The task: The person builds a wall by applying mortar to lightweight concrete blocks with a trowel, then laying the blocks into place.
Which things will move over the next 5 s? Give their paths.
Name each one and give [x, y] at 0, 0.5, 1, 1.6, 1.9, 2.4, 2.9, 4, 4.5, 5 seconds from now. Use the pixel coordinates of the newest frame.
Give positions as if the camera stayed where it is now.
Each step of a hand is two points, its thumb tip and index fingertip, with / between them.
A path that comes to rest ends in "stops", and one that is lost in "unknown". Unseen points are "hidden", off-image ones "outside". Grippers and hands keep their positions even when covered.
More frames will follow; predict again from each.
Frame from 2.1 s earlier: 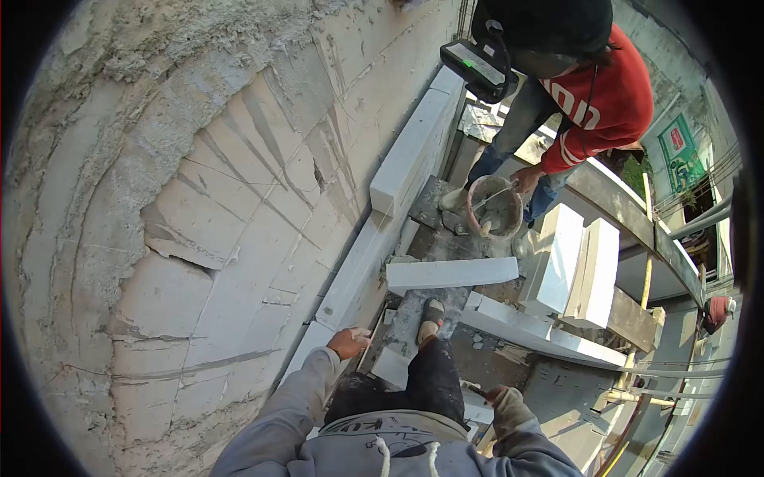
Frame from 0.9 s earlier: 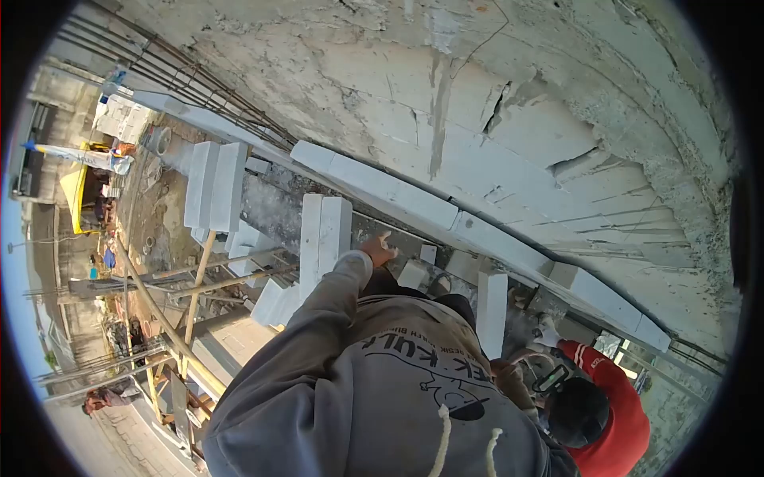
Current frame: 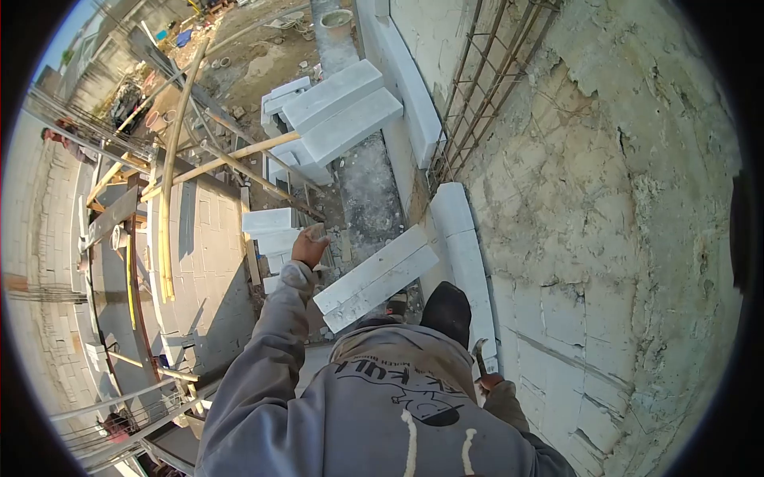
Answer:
claw hammer: [480, 359] hidden hidden [442, 181] [433, 158] [419, 123] [406, 94] [370, 36] [364, 25] [349, 31]
left hand: [328, 239]/[321, 226] [323, 343]/[325, 341] [287, 167]/[285, 172] [298, 177]/[299, 181] [293, 90]/[293, 93] [309, 80]/[307, 84] [298, 51]/[297, 52] [300, 6]/[299, 10] outside/[305, 2] outside
right hand: [475, 382]/[478, 386] [466, 316]/[470, 317] [457, 233]/[462, 236] [439, 185]/[443, 192] [428, 178]/[437, 190] [400, 149]/[407, 159] [396, 84]/[401, 87] [357, 18]/[357, 19] [354, 14]/[355, 16] [339, 21]/[338, 23]

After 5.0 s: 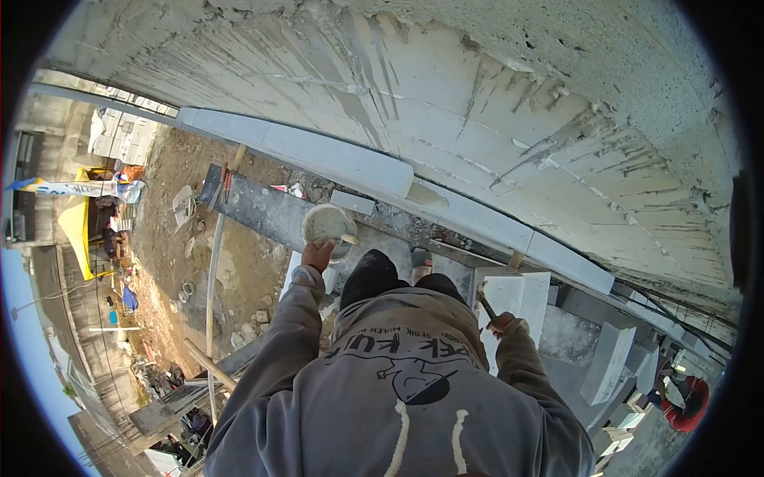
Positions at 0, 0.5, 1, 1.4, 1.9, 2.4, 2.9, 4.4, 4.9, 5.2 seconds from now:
claw hammer: [486, 304] [456, 326] [427, 312] [448, 297] [447, 295] [447, 293] [447, 293] hidden hidden hidden
left hand: [333, 242]/[331, 240] [353, 188]/[350, 183] [383, 172]/[384, 160] [394, 167]/[390, 156] [399, 170]/[398, 161] [390, 165]/[387, 152] [422, 201]/[418, 187] [306, 284]/[307, 289] [328, 269]/[328, 271] [339, 272]/[335, 269]
right hand: [488, 328]/[491, 331] [438, 339]/[438, 346] [415, 323]/[413, 325] [438, 302]/[436, 304] [432, 295]/[436, 300] [441, 295]/[438, 295] [469, 315]/[467, 317] [345, 234]/[349, 229] [334, 246]/[344, 243] [337, 243]/[344, 231]

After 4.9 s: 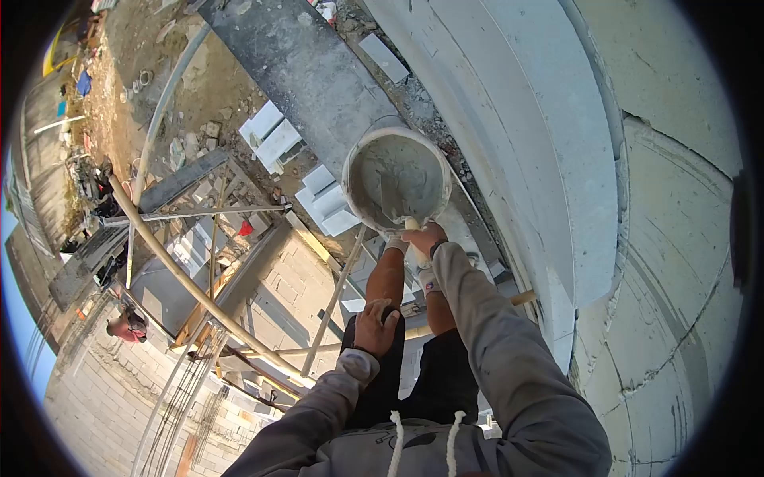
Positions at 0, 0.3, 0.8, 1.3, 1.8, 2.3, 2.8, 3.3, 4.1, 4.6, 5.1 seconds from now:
trowel with wooden handle: [400, 207] [413, 201] [397, 181] [414, 197] [419, 206] [411, 204] [474, 274] [544, 349] [567, 352] [565, 352] [562, 329]
left hand: [395, 315]/[386, 302] [407, 320]/[399, 302] [413, 318]/[400, 297] [418, 319]/[404, 299] [420, 321]/[406, 301] [424, 327]/[411, 307] [447, 324]/[440, 301] [453, 329]/[461, 306] [439, 329]/[445, 310] [437, 328]/[444, 307] [440, 325]/[445, 304]
right hand: [406, 238]/[420, 233] [418, 248]/[438, 228] [392, 211]/[403, 198] [412, 238]/[424, 223] [425, 260]/[437, 239] [436, 254]/[446, 236] [476, 327]/[482, 313] [517, 358]/[516, 354] [565, 346]/[564, 339] [565, 345]/[562, 342] [556, 323]/[552, 320]

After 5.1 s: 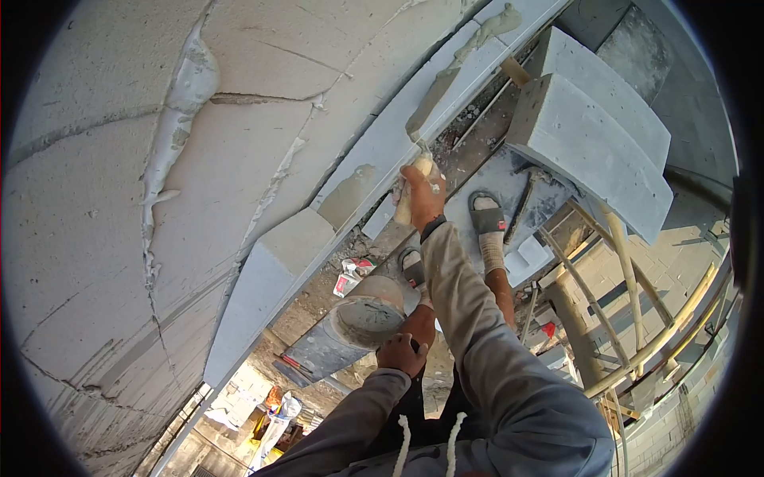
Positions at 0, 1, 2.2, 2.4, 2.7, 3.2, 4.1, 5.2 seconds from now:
trowel with wooden handle: [429, 116] [418, 206] [517, 37] [480, 86] [423, 139] [359, 228] [508, 105] [358, 244]
right hand: [404, 166]/[409, 166] [425, 239]/[430, 234] [558, 75]/[557, 54] [526, 136]/[525, 112] [455, 195]/[459, 181] [383, 255]/[383, 252] [527, 155]/[524, 152] [396, 291]/[390, 272]

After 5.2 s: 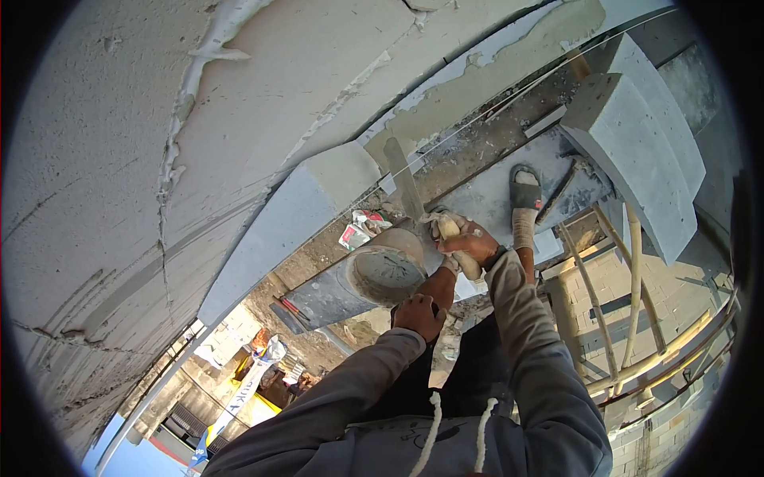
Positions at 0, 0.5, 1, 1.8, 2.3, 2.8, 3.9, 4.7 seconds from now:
trowel with wooden handle: [408, 188] [394, 235] [401, 230] [421, 241] [372, 283] [388, 281] [371, 295] [343, 170]
left hand: [442, 312]/[428, 298] [441, 313]/[427, 300] [441, 313]/[427, 300] [450, 291]/[430, 280] [446, 319]/[437, 314] [443, 330]/[438, 329] [449, 326]/[444, 325] [446, 341]/[443, 337]
right hand: [442, 246]/[435, 225] [440, 279]/[436, 248] [458, 267]/[454, 243] [473, 271]/[473, 253] [397, 287]/[405, 264] [402, 285]/[399, 268] [399, 295]/[395, 275] [376, 148]/[377, 131]

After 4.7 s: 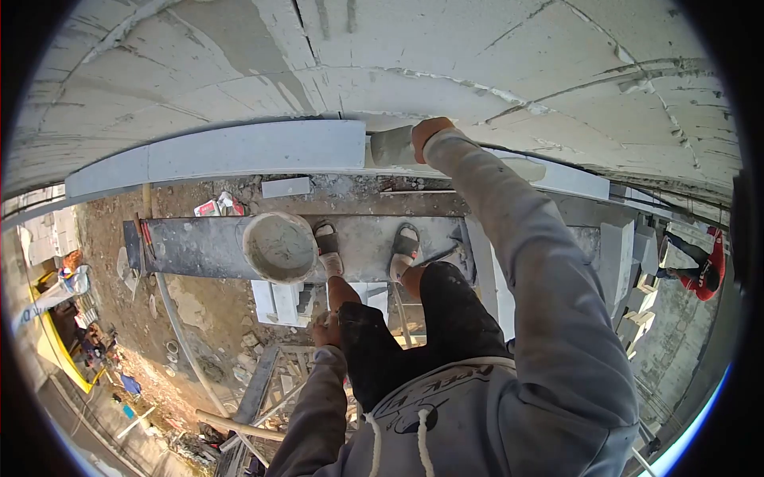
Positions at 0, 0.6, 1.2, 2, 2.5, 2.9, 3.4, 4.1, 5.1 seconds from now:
trowel with wooden handle: [393, 147] [369, 140] [338, 131] [406, 234] [388, 202] [388, 186] [398, 188] [451, 219] [473, 173]
left hand: [334, 315]/[327, 313] [320, 300]/[316, 298] [237, 334]/[240, 330] [287, 295]/[282, 293] [319, 251]/[311, 243] [284, 268]/[274, 261] [321, 263]/[314, 257] [338, 262]/[331, 255] [361, 276]/[349, 271]
right hand: [427, 152]/[429, 146] [370, 140]/[368, 134] [380, 125]/[390, 94] [424, 274]/[433, 262] [386, 240]/[396, 231] [407, 209]/[410, 203] [414, 221]/[418, 214] [439, 250]/[439, 255] [459, 203]/[467, 202]

